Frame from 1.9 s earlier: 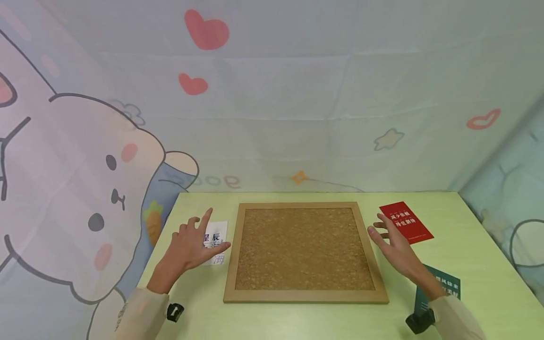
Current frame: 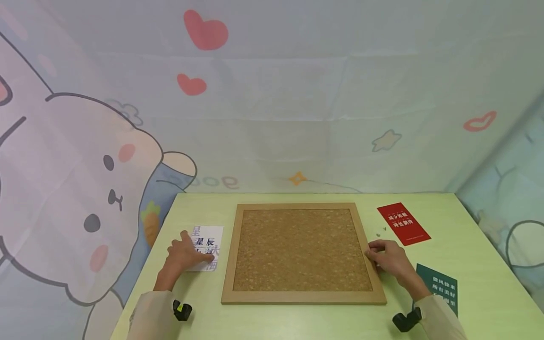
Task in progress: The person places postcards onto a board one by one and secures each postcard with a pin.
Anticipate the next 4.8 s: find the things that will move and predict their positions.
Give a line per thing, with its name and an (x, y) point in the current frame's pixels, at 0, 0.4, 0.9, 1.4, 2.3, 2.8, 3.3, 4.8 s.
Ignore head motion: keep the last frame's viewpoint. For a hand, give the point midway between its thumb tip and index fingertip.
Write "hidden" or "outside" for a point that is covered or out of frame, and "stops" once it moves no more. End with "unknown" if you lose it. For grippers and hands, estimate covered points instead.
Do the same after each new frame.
white postcard with blue characters: (206, 248) (203, 251) (207, 250) (219, 240) (251, 238) (257, 238) stops
left hand: (202, 241) (204, 239) (206, 238) (218, 230) (248, 225) (252, 227) stops

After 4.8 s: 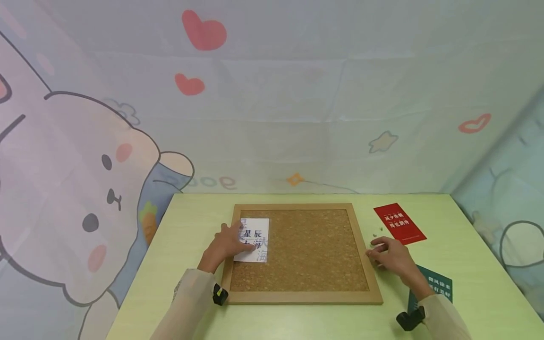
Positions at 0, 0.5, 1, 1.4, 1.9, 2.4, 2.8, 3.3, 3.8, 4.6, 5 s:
small metal pin: hidden (387, 247) (388, 249) (386, 248) (379, 236) (361, 224) (337, 215) (309, 212) (275, 218) (256, 223) (255, 222)
right hand: (362, 244) (374, 242) (376, 245) (377, 244) (371, 234) (354, 222) (331, 213) (304, 210) (272, 216) (256, 221) (256, 220)

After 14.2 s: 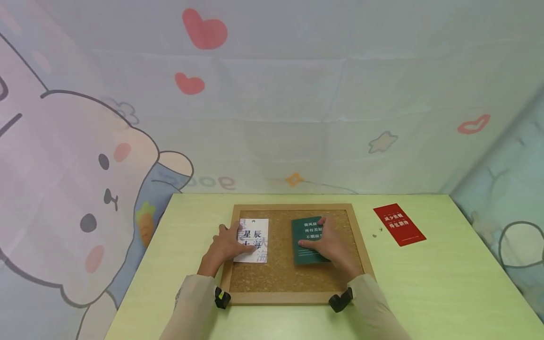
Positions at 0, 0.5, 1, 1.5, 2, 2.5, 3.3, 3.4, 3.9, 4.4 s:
dark green postcard: (309, 240) (298, 241) stops
left hand: (247, 232) (247, 231) (248, 231) (248, 231) (247, 231) (249, 231) (267, 245) (271, 251) (282, 272) (287, 277)
right hand: (306, 228) (294, 228) (292, 228) (296, 225) (294, 228) stops

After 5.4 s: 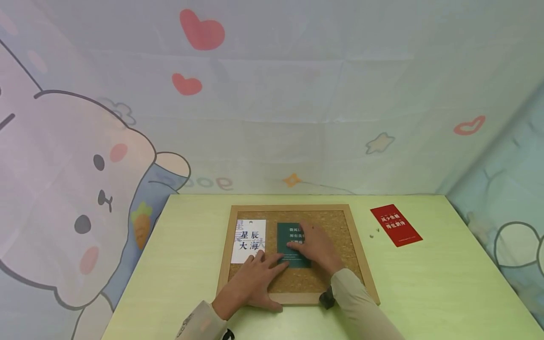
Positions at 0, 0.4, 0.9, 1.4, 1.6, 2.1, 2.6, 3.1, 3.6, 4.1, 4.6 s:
small metal pin: (371, 236) (371, 236) (371, 236) (371, 236) (371, 236) (371, 236) (372, 240) (373, 241) (367, 234) (346, 226) (324, 222)
right hand: (290, 231) (290, 231) (294, 229) (319, 232) (332, 233) (361, 235) (363, 238) (364, 238) (359, 231) (340, 225) (319, 220)

